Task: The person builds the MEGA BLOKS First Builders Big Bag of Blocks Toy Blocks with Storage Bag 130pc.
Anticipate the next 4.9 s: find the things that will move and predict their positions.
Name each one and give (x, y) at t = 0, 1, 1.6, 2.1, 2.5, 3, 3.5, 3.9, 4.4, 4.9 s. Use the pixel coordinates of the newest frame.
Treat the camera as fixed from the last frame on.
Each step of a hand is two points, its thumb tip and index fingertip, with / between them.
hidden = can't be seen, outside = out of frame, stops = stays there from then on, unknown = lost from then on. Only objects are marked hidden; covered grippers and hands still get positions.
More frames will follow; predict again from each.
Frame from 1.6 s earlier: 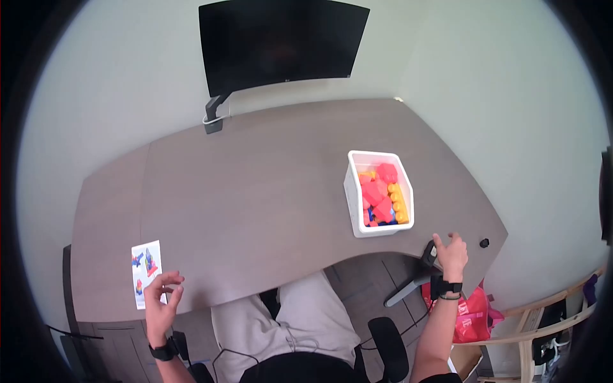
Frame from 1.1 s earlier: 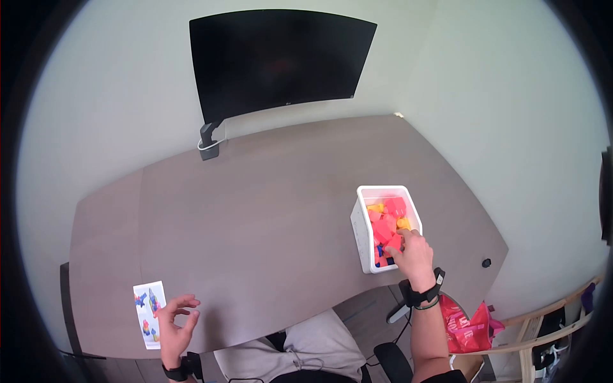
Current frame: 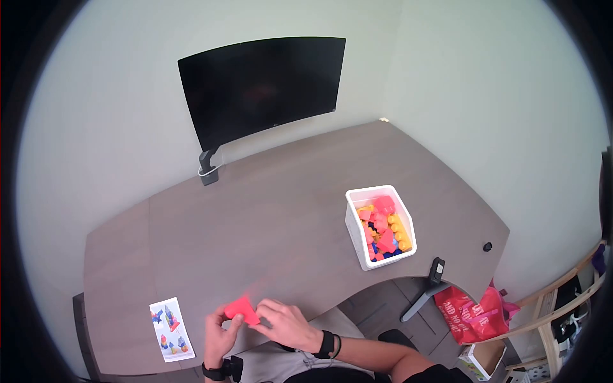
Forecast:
red curved one-stud block: (241, 310) (224, 310) (232, 309) stops
red two-stud block: (384, 205) (381, 202) (324, 226) (248, 305) stops
red curved one-stud block: (386, 241) (386, 241) (386, 241) (386, 241) (386, 241) (386, 241) (384, 239) (300, 281) (270, 299) (266, 300)
left hand: (243, 316)/(240, 306) (227, 319)/(220, 306) (237, 316)/(230, 304) (237, 316)/(232, 304) (241, 317)/(237, 306) (215, 307)/(206, 294) (215, 303)/(209, 294) (235, 323)/(223, 302) (241, 321)/(233, 305) (240, 320)/(232, 306)
right hand: (253, 325)/(257, 314) (382, 207)/(388, 198) (320, 233)/(321, 216) (255, 309)/(248, 301) (253, 314)/(247, 305) (348, 246)/(353, 233) (383, 248)/(395, 237) (297, 287)/(300, 277) (267, 305)/(269, 296) (264, 306)/(264, 295)

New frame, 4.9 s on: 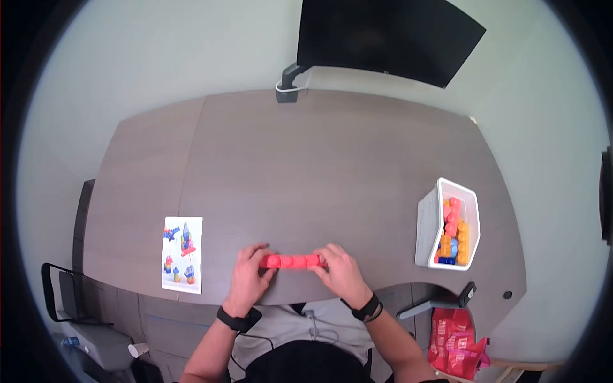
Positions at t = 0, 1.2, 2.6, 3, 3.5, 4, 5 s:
red curved one-stud block: (270, 260) (266, 263) (261, 264) (262, 260) (262, 254) (268, 259) (238, 245)
red two-stud block: (293, 261) (291, 263) hidden hidden (295, 261) (299, 264) (268, 241)
red curved one-stud block: (315, 260) (316, 261) (316, 261) (320, 260) (325, 259) (330, 263) (293, 236)
long pink four-stud block: (452, 216) (459, 207) (290, 261) (291, 260) (290, 252) (293, 257) (268, 235)
long yellow four-stud block: (463, 242) (463, 242) (463, 242) (463, 242) (463, 242) (471, 240) (352, 263)
left hand: (274, 271)/(272, 254) (261, 265)/(255, 251) (269, 267)/(268, 257) (269, 267)/(270, 254) (268, 265)/(263, 243) (288, 277)/(285, 256) (286, 252)/(287, 238)
right hand: (311, 267)/(316, 254) (448, 224)/(460, 219) (313, 265)/(308, 255) (314, 266)/(309, 255) (376, 253)/(383, 232) (463, 256)/(470, 256) (368, 269)/(368, 261)

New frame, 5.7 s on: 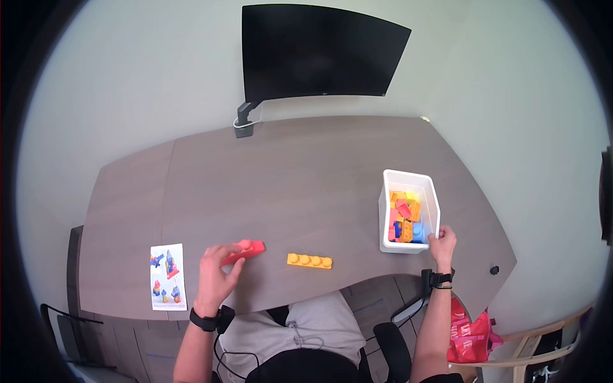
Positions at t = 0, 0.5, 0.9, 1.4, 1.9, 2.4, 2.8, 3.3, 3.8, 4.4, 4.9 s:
white plastic bin: (409, 212) (359, 203) (347, 192) (358, 175) (389, 188) (413, 194) stops
long yellow four-stud block: (309, 260) (309, 260) (309, 260) (309, 260) (299, 254) (303, 258) (291, 267) stops
small pink one-stud block: hidden hidden hidden (348, 226) (348, 226) (348, 226) (348, 226) (348, 226) (283, 258) (272, 269) (271, 268)
left hand: (242, 261)/(239, 251) (315, 255)/(297, 221) (314, 259)/(293, 218) (303, 255)/(302, 222) (311, 254)/(320, 231) (287, 272)/(290, 262) (269, 267)/(268, 259) (270, 278)/(269, 263) (268, 278)/(266, 256) (268, 277)/(268, 262) (266, 278)/(265, 263)
right hand: (432, 235)/(436, 229) (372, 213)/(374, 209) (353, 209)/(353, 209) (358, 203)/(358, 203) (407, 196)/(411, 190) (428, 219)/(436, 218) (356, 241)/(363, 223) (349, 236)/(351, 223) (287, 265)/(292, 252) (319, 241)/(332, 232) (339, 237)/(346, 228)

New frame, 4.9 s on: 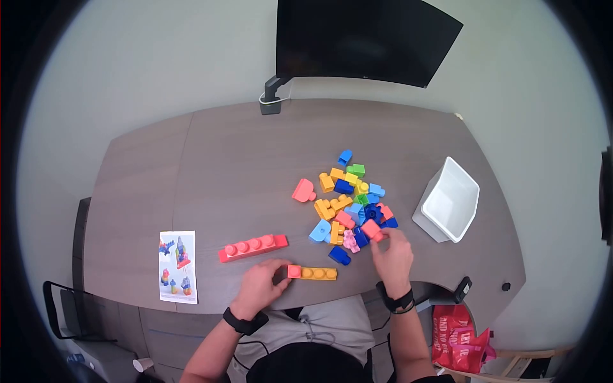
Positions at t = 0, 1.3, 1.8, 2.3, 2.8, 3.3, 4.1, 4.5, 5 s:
long yellow four-stud block: (313, 274) (311, 273) (312, 277) (310, 276) (311, 275) (310, 277) (302, 275) stops
small pink one-stud block: (294, 271) (291, 271) (292, 271) (290, 270) (290, 270) (288, 273) (281, 272) stops
small pink one-stud block: (372, 230) (305, 272) (304, 271) (303, 271) (302, 271) (304, 271) (295, 270) stops
small pink one-stud block: (345, 219) (345, 218) (318, 270) (315, 271) (315, 272) (315, 273) (308, 271) stops
small pink one-stud block: (386, 212) (386, 212) (386, 212) (386, 212) (383, 207) (383, 207) (327, 271) (318, 270) (319, 270)
left hand: (288, 281)/(288, 264) (285, 280)/(285, 264) (286, 280)/(286, 264) (286, 279)/(286, 263) (285, 279)/(283, 263) (284, 281)/(282, 266) (277, 281)/(274, 267) (280, 281)/(277, 269) (284, 281)/(280, 267)
right hand: (371, 243)/(380, 234) (352, 223)/(357, 220) (331, 274)/(333, 264) (315, 279)/(320, 267) (382, 213)/(385, 204) (379, 214)/(388, 206) (329, 280)/(330, 263) (320, 279)/(318, 263) (316, 278)/(316, 262)

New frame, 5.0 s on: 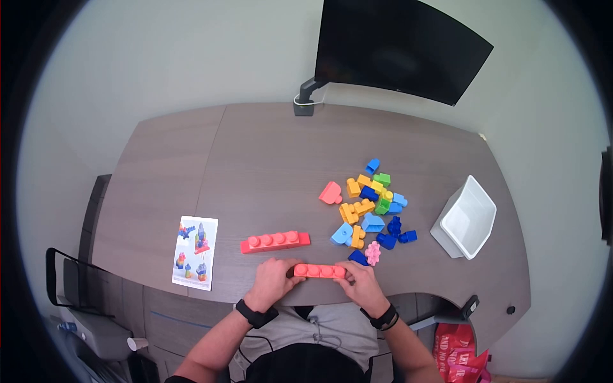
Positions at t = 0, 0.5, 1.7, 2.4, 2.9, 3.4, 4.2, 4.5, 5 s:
yellow two-stud block: (358, 237) (358, 237) (358, 237) (358, 237) (358, 237) (358, 237) (358, 237) (359, 234) (323, 283)
left hand: (303, 279)/(301, 265) (304, 279)/(301, 261) (313, 284)/(315, 268) (316, 281)/(315, 268) (317, 283)/(317, 268) (322, 285)/(319, 264) (267, 250)/(273, 240) (285, 270)/(288, 261) (305, 288)/(307, 271)
right hand: (335, 279)/(337, 264) (334, 283)/(337, 262) (336, 283)/(332, 267) (329, 282)/(323, 270) (330, 281)/(326, 268) (329, 282)/(328, 268) (359, 250)/(365, 232) (353, 250)/(361, 225) (319, 299)/(323, 268)

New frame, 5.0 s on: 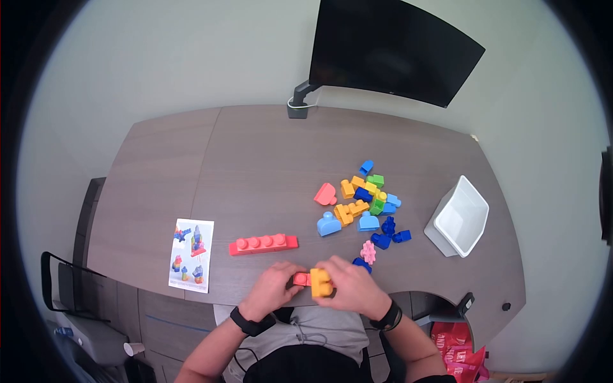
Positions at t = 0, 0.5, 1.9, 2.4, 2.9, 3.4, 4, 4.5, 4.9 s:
small pink one-stud block: (301, 279) (300, 278) (292, 279) (248, 230) (251, 222) (256, 224) (245, 237) hidden hidden
small pink one-stud block: hidden hidden hidden (297, 232) (302, 222) (292, 223) (280, 237) hidden hidden
yellow two-stud block: (320, 282) (314, 284) (306, 284) (265, 238) (269, 229) (268, 230) (257, 243) (259, 245) hidden
yellow two-stud block: (343, 214) (343, 214) (319, 284) (279, 241) (281, 229) (279, 230) (268, 244) (261, 250) (261, 250)
left hand: (301, 289)/(303, 272) (300, 286)/(304, 272) (293, 287)/(294, 273) (253, 239)/(249, 220) (255, 230)/(254, 214) (257, 233)/(259, 218) (249, 240)/(249, 231) (261, 256)/(253, 226) (268, 259)/(255, 228)
right hand: (316, 299)/(319, 268) (312, 293)/(321, 266) (322, 293)/(318, 270) (294, 237)/(289, 224) (298, 229)/(296, 218) (294, 229)/(287, 215) (283, 242)/(275, 226) (269, 259)/(264, 228) (274, 260)/(261, 231)

